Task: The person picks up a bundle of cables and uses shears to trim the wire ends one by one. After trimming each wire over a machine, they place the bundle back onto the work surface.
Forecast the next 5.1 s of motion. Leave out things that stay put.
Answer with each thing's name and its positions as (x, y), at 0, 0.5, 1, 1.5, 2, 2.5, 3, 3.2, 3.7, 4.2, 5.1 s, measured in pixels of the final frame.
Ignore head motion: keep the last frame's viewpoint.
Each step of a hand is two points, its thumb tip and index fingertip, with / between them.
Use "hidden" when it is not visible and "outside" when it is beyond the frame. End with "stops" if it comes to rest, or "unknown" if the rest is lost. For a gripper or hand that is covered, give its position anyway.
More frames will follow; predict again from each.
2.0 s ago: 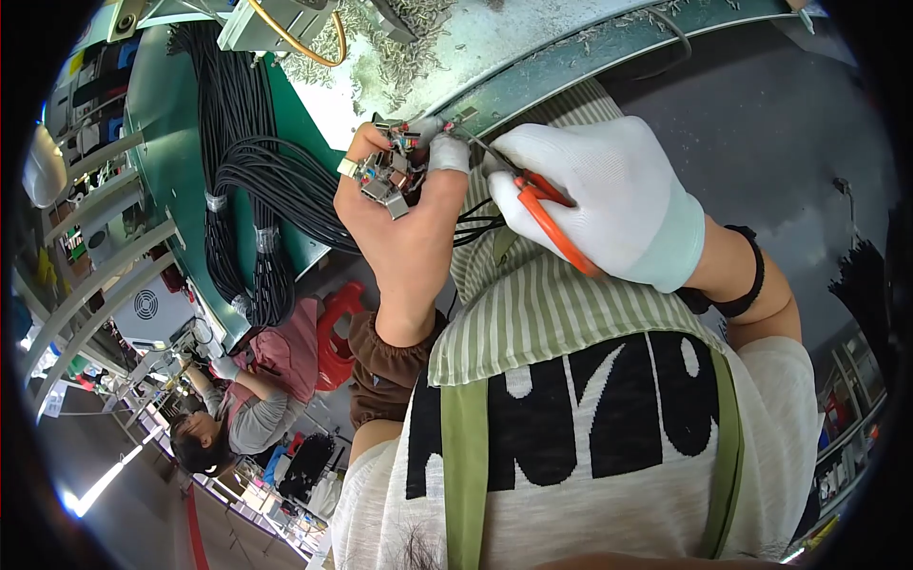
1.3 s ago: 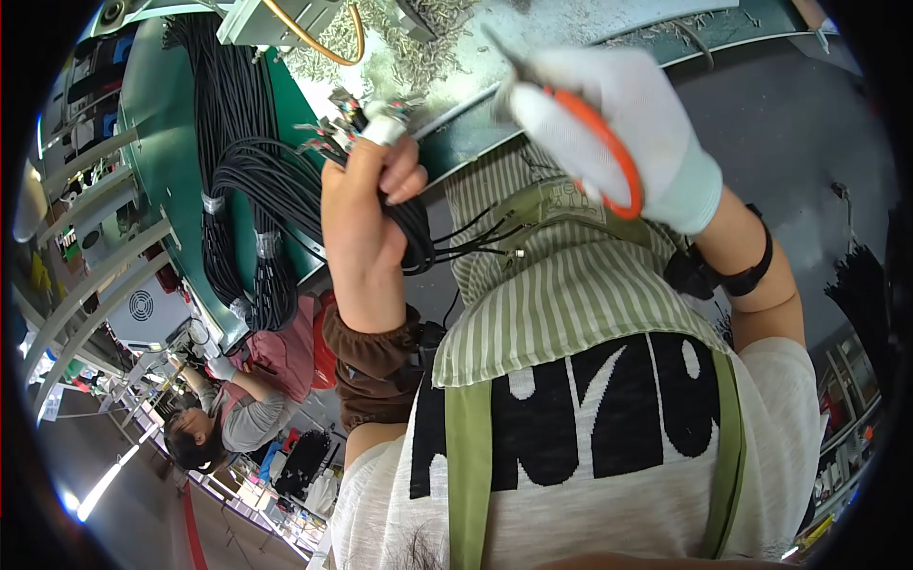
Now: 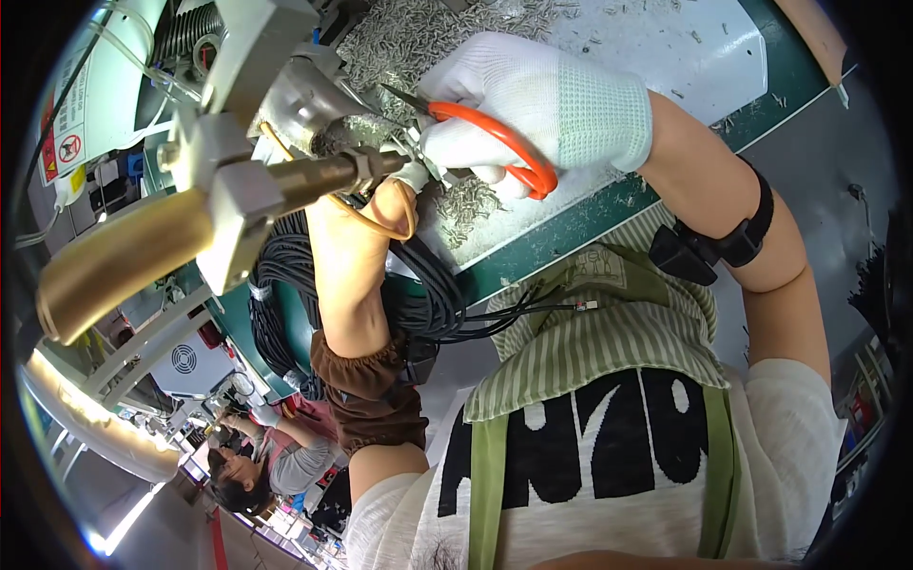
orange-handled shears: (464, 117) (546, 124) (506, 228) (528, 245) (510, 267) (504, 264) (535, 268) (539, 269) (522, 272) (529, 275) (516, 260)
left hand: (399, 176)/(384, 168) (348, 252)/(366, 231) (453, 279)/(436, 254) (422, 245)/(396, 233) (420, 255)/(377, 230) (405, 264)/(383, 226) (430, 273)/(402, 236) (437, 270)/(407, 238) (441, 253)/(414, 226) (455, 271)/(416, 244) (446, 243)/(424, 213)
right hand: (447, 158)/(467, 145) (524, 138)/(502, 89) (471, 235)/(485, 196) (485, 227)/(499, 189) (486, 273)/(488, 251) (482, 263)/(486, 251) (504, 299)/(517, 284) (505, 301)/(530, 283) (510, 243)/(523, 236) (494, 272)/(518, 268) (492, 250)/(514, 237)

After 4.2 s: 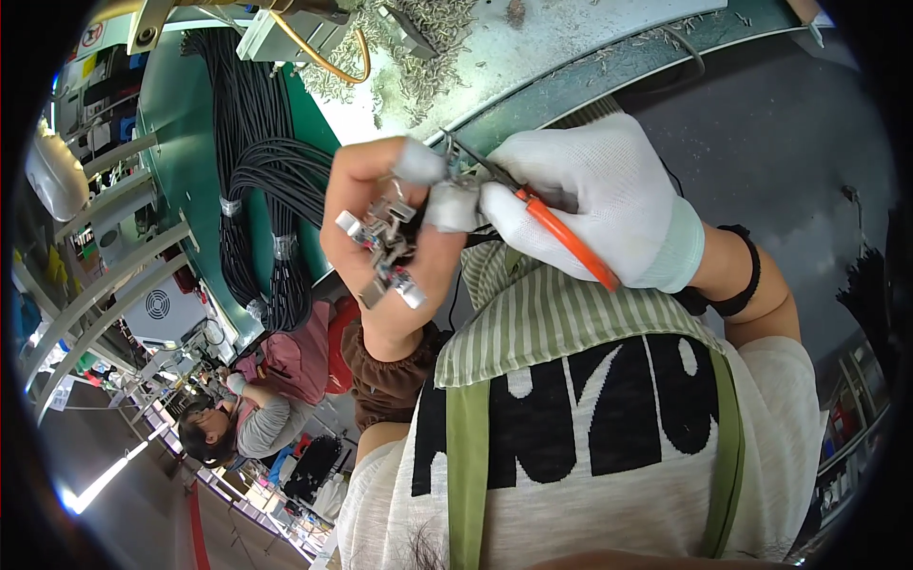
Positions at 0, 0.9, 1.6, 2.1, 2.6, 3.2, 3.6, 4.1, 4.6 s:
orange-handled shears: (536, 207) (522, 193) (467, 13) (475, 6) (489, 13) (564, 53) (580, 125) (539, 179) (541, 190)
bundle of black cables: (285, 171) (288, 175) (265, 176) (260, 163) (272, 159) (270, 174) (284, 167) (289, 167) (294, 166)
left hand: (455, 192)/(417, 156) (448, 166)/(428, 135) (366, 55)/(367, 86) (397, 66)/(384, 70) (411, 79)/(384, 69) (422, 172)/(426, 149) (462, 176)/(436, 155) (465, 155)/(443, 132) (469, 156)/(446, 122)
right hand: (498, 198)/(525, 198) (498, 178)/(522, 169) (435, 22)/(471, 56) (405, 21)/(464, 51) (423, 40)/(480, 66) (495, 65)/(520, 47) (531, 155)/(522, 150) (533, 132)/(541, 107) (518, 190)/(541, 184)

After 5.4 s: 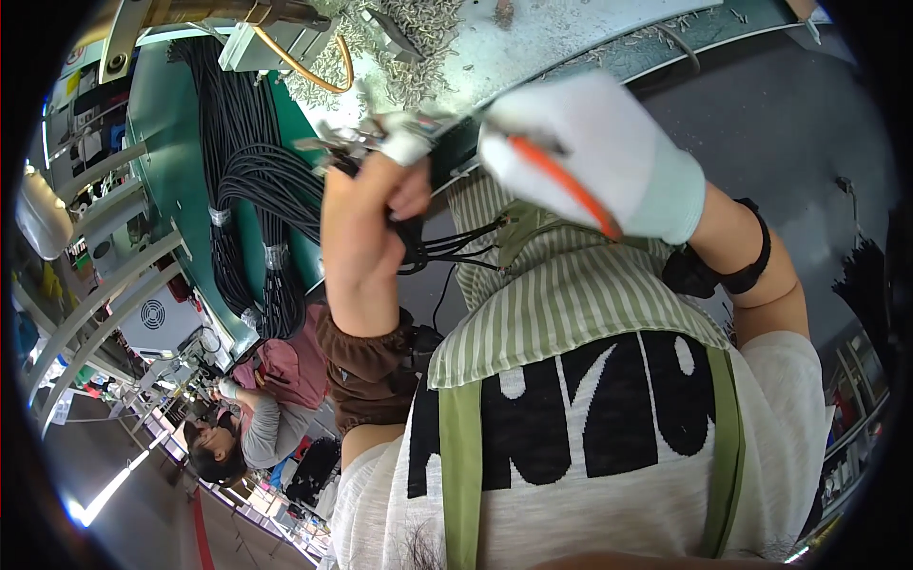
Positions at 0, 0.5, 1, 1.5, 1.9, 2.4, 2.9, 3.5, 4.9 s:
orange-handled shears: (535, 157) (456, 14) (459, 22) (510, 58) (640, 72) (695, 157) (638, 233) (533, 196) (524, 235)
bundle of black cables: (274, 181) (257, 179) (252, 175) (282, 222) (282, 220) (276, 229) (273, 232) (252, 257) (261, 241)
left hand: (401, 147)/(403, 136) (348, 63)/(366, 84) (380, 68)/(374, 86) (432, 99)/(418, 75) (408, 131)/(411, 125) (531, 236)/(533, 196) (558, 271)/(564, 252) (476, 245)/(445, 222) (458, 219)/(426, 201)
right hand: (494, 166)/(509, 152) (420, 40)/(454, 22) (398, 42)/(450, 60) (456, 65)/(473, 77) (586, 57)/(587, 64) (625, 181)/(625, 168) (611, 207)/(609, 188) (489, 203)/(515, 175) (520, 189)/(521, 172)

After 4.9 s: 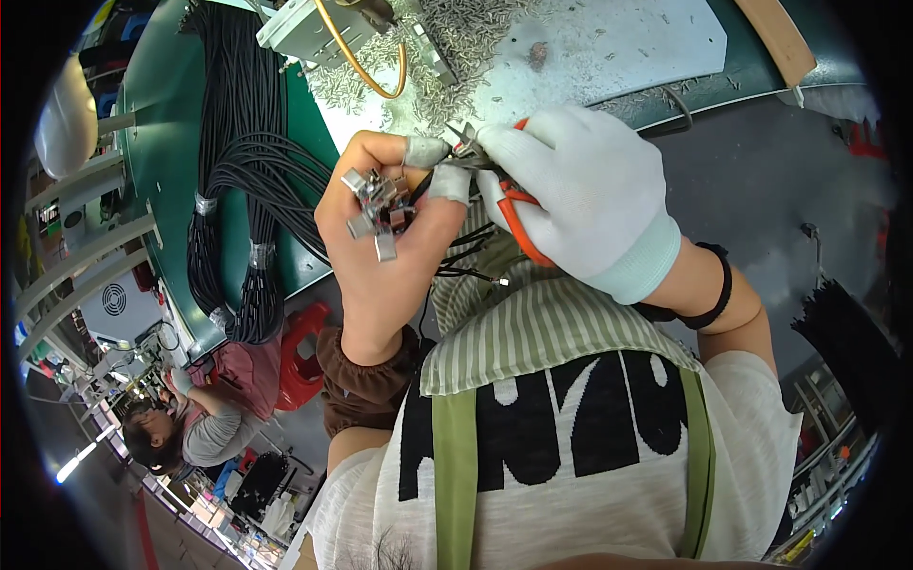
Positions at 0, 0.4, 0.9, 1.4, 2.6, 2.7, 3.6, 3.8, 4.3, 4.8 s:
orange-handled shears: (508, 194) (555, 184) (481, 22) (489, 23) (457, 182) (479, 162) (495, 221) (496, 211) stops
bundle of black cables: (271, 171) (276, 163) (253, 146) (259, 133) (244, 186) (245, 196) (257, 177) stops
left hand: (453, 174)/(428, 155) (455, 157)/(445, 149) (383, 60)/(380, 80) (406, 68)/(385, 68) (371, 191)/(394, 142) (403, 205)/(402, 158) (425, 184)/(409, 164) (426, 188)/(403, 159) (431, 184)/(409, 152) (424, 184)/(403, 159)
right hand: (507, 156)/(510, 140) (514, 188)/(522, 169) (425, 30)/(462, 43) (451, 53)/(478, 70) (421, 200)/(438, 169) (449, 195)/(479, 181) (473, 218)/(480, 201) (471, 220)/(470, 203) (473, 210)/(479, 199) (464, 214)/(470, 202)

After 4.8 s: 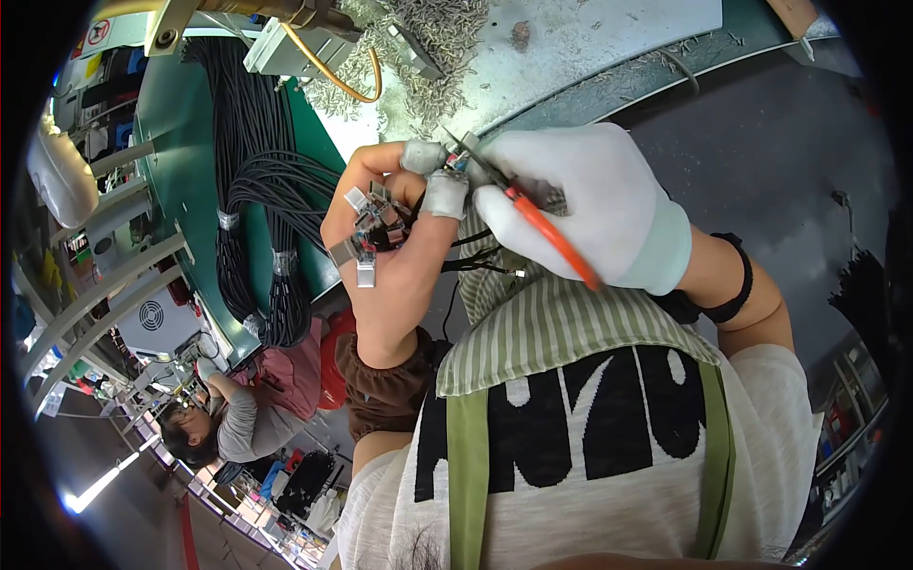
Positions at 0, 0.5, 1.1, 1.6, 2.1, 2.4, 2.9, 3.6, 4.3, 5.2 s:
orange-handled shears: (521, 202) (557, 167) (466, 26) (464, 22) (513, 52) (522, 192) (537, 141) (515, 209) (560, 123) (474, 10)
bundle of black cables: (282, 185) (282, 180) (260, 171) (261, 167) (262, 182) (285, 192) (274, 185) (281, 189) (270, 174) (260, 174)
left hand: (451, 181)/(428, 158) (413, 145)/(411, 142) (384, 72)/(377, 94) (385, 69)/(379, 95) (345, 91)/(364, 93) (475, 220)/(464, 162) (442, 192)/(409, 155) (435, 192)/(411, 166) (373, 129)/(375, 136) (393, 60)/(383, 86)
right hand: (494, 209)/(500, 196) (512, 164)/(508, 144) (407, 38)/(450, 66) (413, 57)/(456, 87) (476, 64)/(503, 70) (494, 159)/(490, 105) (479, 164)/(496, 167) (490, 213)/(498, 193) (502, 137)/(514, 125) (411, 28)/(461, 56)

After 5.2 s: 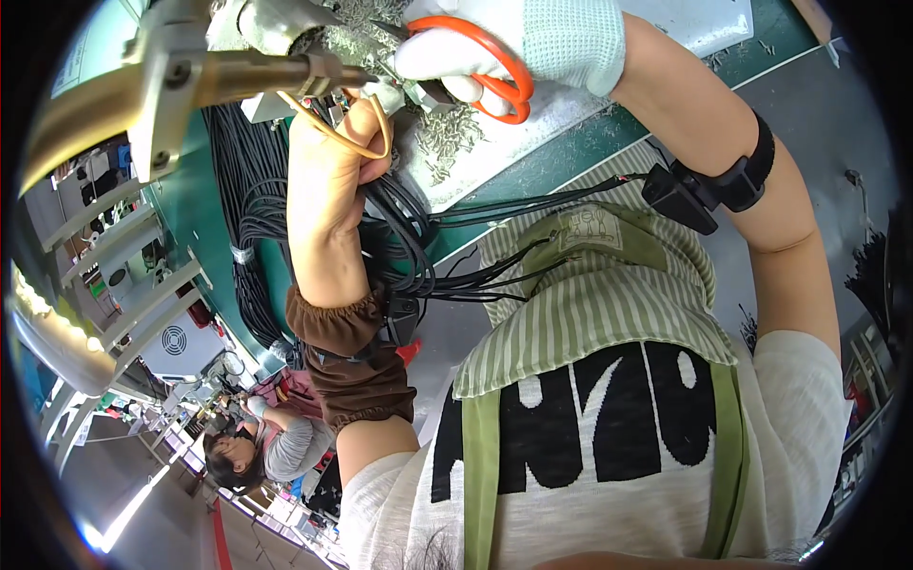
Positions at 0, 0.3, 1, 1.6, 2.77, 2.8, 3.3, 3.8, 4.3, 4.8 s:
orange-handled shears: (454, 28) (453, 29) (589, 80) (513, 168) (515, 217) (516, 214) (515, 206) (498, 204) (556, 123) (459, 44)
bundle of black cables: (265, 217) (263, 217) (270, 227) (269, 229) (287, 220) (288, 219) (294, 225) (284, 222) (278, 216) (265, 219)
left hand: (380, 85)/(374, 111) (372, 91)/(367, 117) (363, 218)/(370, 189) (418, 203)/(387, 191) (432, 187)/(413, 167) (435, 189)/(417, 167) (446, 181)/(414, 154) (435, 188)/(405, 171) (373, 147)/(375, 148) (369, 91)/(373, 121)
right hand: (390, 57)/(447, 78) (399, 60)/(455, 89) (544, 89)/(570, 68) (480, 187)/(483, 162) (490, 199)/(507, 188) (492, 204)/(510, 194) (489, 209)/(514, 206) (485, 190)/(490, 170) (513, 162)/(539, 161) (409, 69)/(443, 84)

